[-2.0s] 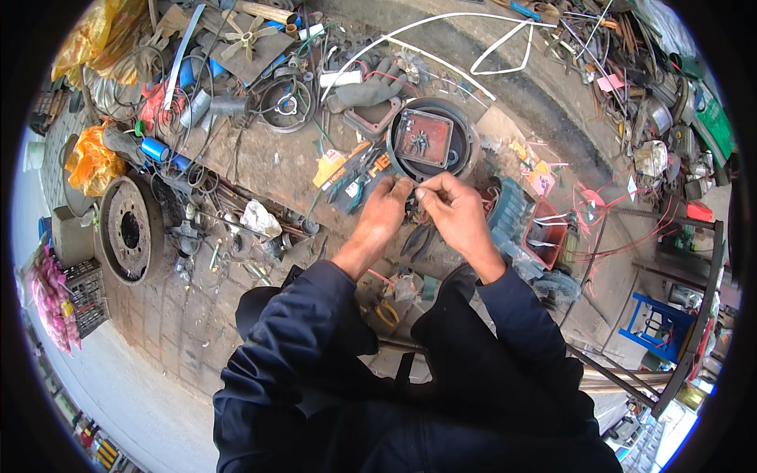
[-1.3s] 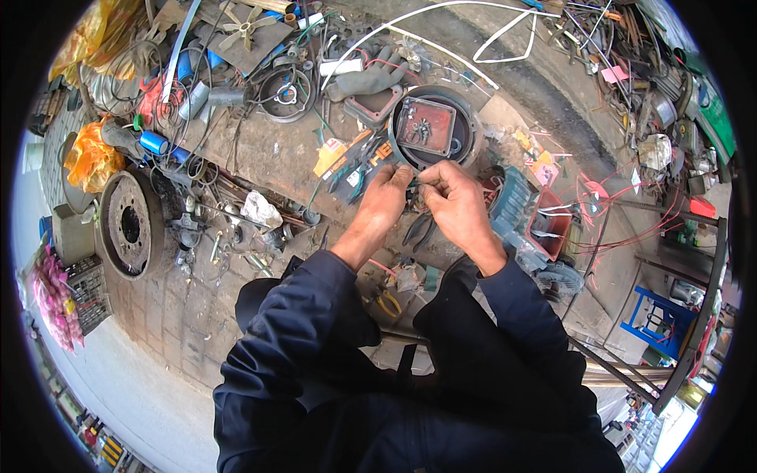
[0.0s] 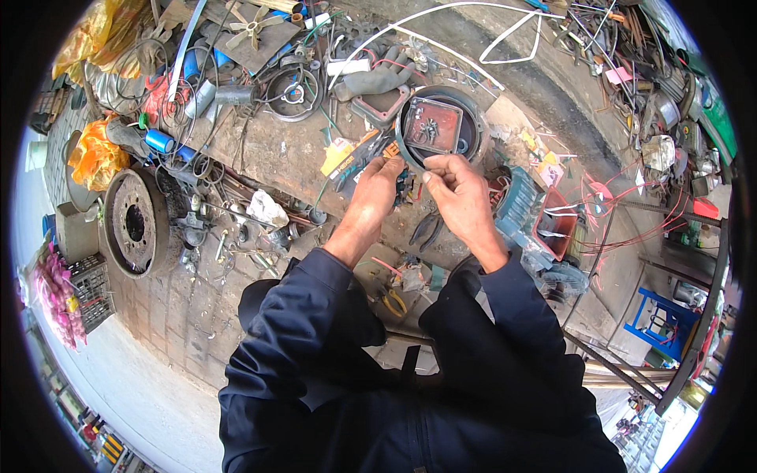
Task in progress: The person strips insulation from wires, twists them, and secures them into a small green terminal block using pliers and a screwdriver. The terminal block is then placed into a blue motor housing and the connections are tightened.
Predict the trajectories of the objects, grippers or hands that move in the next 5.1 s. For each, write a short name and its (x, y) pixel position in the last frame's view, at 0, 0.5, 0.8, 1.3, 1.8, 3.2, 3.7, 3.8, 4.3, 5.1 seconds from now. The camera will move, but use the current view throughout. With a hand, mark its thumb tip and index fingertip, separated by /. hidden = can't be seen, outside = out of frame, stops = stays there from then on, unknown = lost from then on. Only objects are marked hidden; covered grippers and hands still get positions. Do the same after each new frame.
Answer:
small green terminal block: (402, 181) (405, 193) (405, 198) (404, 199) (395, 184) (398, 181) stops
left hand: (393, 156)/(404, 165) (403, 166)/(406, 178) (402, 175)/(398, 186) (398, 178)/(397, 187) (390, 157)/(406, 168) (389, 148)/(399, 152) stops
right hand: (429, 176)/(430, 166) (423, 197)/(419, 184) (420, 206)/(415, 196) (417, 207)/(416, 200) (425, 204)/(427, 199) (409, 182)/(417, 181) (409, 183)/(417, 180) (413, 181)/(420, 177) stops

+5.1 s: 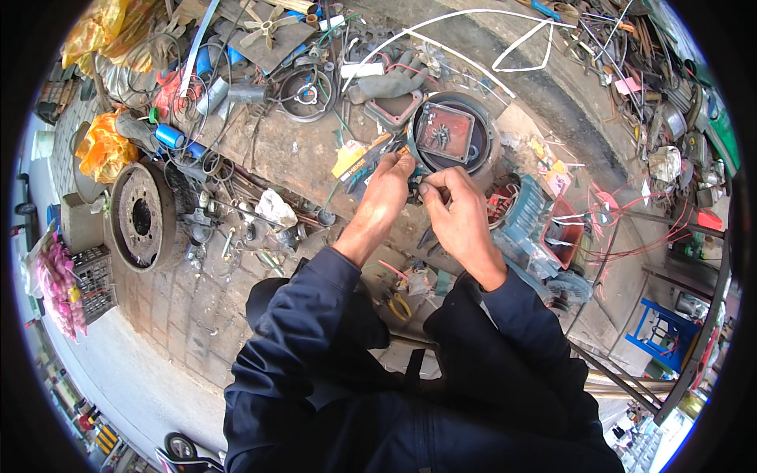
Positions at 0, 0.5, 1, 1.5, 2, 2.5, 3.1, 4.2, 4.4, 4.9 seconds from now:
small green terminal block: (415, 183) (415, 183) (428, 179) (438, 174) (438, 165) (438, 164) (439, 166) (423, 177) stops
left hand: (405, 154)/(415, 158) (405, 153)/(415, 158) (418, 175)/(419, 168) (420, 153)/(418, 152) (422, 148)/(425, 153) (424, 149)/(424, 155) (423, 149)/(426, 154) (415, 154)/(424, 149) (418, 158)/(419, 153) (417, 160)/(418, 154)
right hand: (427, 189)/(433, 182) (427, 184)/(432, 183) (438, 177)/(440, 175) (440, 176)/(444, 178) (447, 167)/(451, 172) (446, 166)/(448, 173) (444, 172)/(445, 172) (429, 185)/(431, 182) stops

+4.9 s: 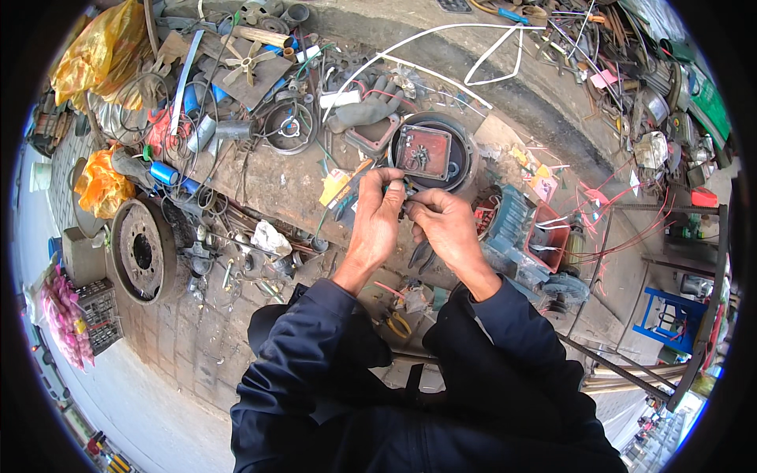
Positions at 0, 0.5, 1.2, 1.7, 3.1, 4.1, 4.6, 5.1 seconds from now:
small green terminal block: (406, 199) (403, 200) (380, 195) (379, 193) (384, 196) (409, 187) stops
left hand: (396, 184)/(397, 178) (395, 184)/(395, 179) (369, 172)/(384, 171) (364, 171)/(382, 168) (372, 172)/(388, 175) (392, 169)/(400, 170) stops
right hand: (408, 204)/(408, 208) (406, 203)/(405, 206) (421, 199)/(421, 200) (424, 225)/(431, 223) (397, 214)/(408, 207) (416, 206)/(416, 203) (413, 201)/(417, 201) (413, 199)/(417, 198)

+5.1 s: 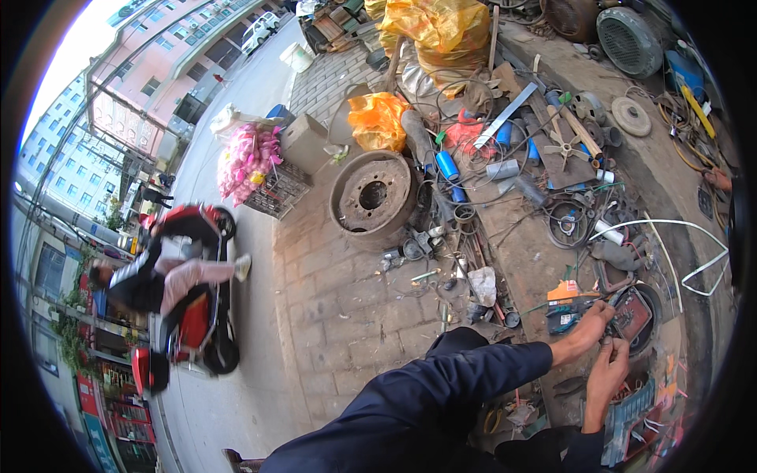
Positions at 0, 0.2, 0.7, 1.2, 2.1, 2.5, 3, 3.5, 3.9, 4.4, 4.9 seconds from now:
left hand: (611, 309)/(612, 314) (611, 307)/(612, 313) (611, 307)/(611, 313) (611, 307)/(611, 313) (612, 306)/(612, 313) (612, 307)/(613, 313) (606, 307)/(610, 313) (603, 295)/(616, 305) (601, 292)/(614, 297) (601, 300)/(612, 297) (601, 304)/(609, 298)
right hand: (607, 342)/(609, 343) (608, 342)/(609, 343) (610, 340)/(609, 344) (610, 340)/(610, 342) (611, 340)/(612, 344) (612, 339)/(613, 342) (610, 347)/(613, 342) (577, 367)/(587, 367) (600, 352)/(605, 352) (601, 335)/(608, 332) (600, 334)/(602, 331)

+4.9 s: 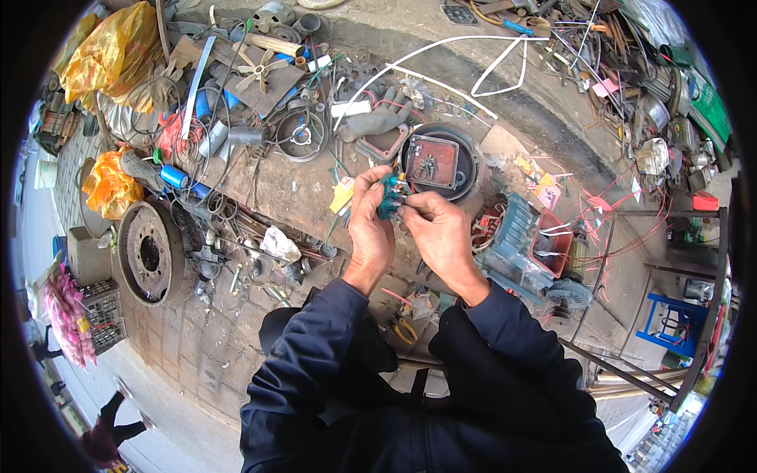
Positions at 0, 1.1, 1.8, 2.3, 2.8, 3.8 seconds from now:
small green terminal block: (390, 196) (375, 193) (393, 204) (393, 205) (369, 199) (382, 209)
left hand: (375, 185)/(382, 171) (352, 175)/(370, 164) (379, 181)/(399, 183) (375, 181)/(396, 183) (349, 173)/(373, 172) (361, 185)/(383, 176)
right hand: (403, 209)/(405, 204) (423, 223)/(428, 222) (410, 209)/(408, 200) (418, 204)/(420, 194) (419, 298)/(421, 294) (394, 326)/(393, 326)

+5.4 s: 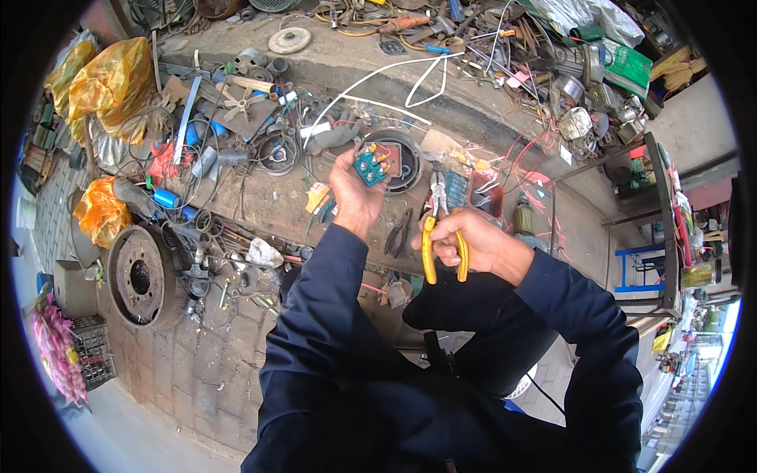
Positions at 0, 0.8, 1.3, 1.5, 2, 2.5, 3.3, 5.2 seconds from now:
small green terminal block: (371, 166) (367, 168) (367, 167) (368, 169) (374, 172) (372, 173) (369, 182) (373, 188)
yellow-handled pliers: (441, 225) (410, 201) (408, 200) (409, 200) (417, 198) (413, 199) (409, 207) (401, 228)
left hand: (351, 151)/(366, 144) (345, 157)/(360, 145) (344, 153)/(358, 145) (347, 152)/(359, 147) (357, 155)/(367, 149) (355, 155)/(367, 153) (357, 164)/(368, 164) (363, 169)/(376, 168)
right hand: (431, 227)/(419, 227) (413, 216)/(423, 207) (409, 215)/(422, 202) (409, 214)/(420, 199) (426, 208)/(429, 193) (410, 206)/(420, 202) (409, 224)/(416, 222) (387, 241)/(394, 245)

